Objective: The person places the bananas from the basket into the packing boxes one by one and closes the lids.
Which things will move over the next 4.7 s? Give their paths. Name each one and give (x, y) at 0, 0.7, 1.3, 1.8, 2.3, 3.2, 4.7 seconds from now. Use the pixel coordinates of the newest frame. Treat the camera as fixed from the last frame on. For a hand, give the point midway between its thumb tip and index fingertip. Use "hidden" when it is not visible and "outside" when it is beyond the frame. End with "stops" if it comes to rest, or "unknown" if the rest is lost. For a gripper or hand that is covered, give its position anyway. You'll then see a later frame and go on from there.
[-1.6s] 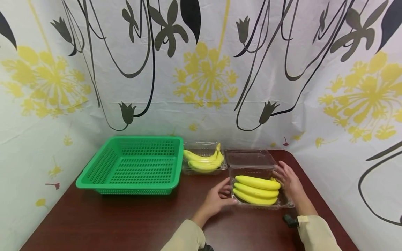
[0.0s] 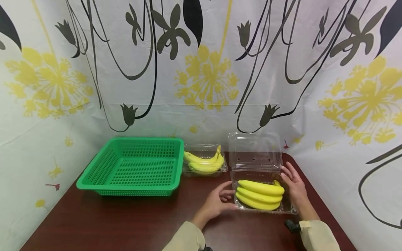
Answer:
left hand: (238, 193) (238, 193) (236, 192) (237, 186) stops
right hand: (288, 167) (289, 168) (294, 170) (291, 176) (286, 176) (287, 183) (289, 184)

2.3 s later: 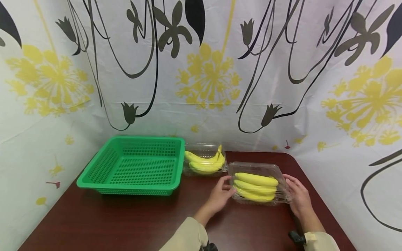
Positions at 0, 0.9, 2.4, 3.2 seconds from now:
right hand: (288, 177) (289, 184) (291, 185) unknown

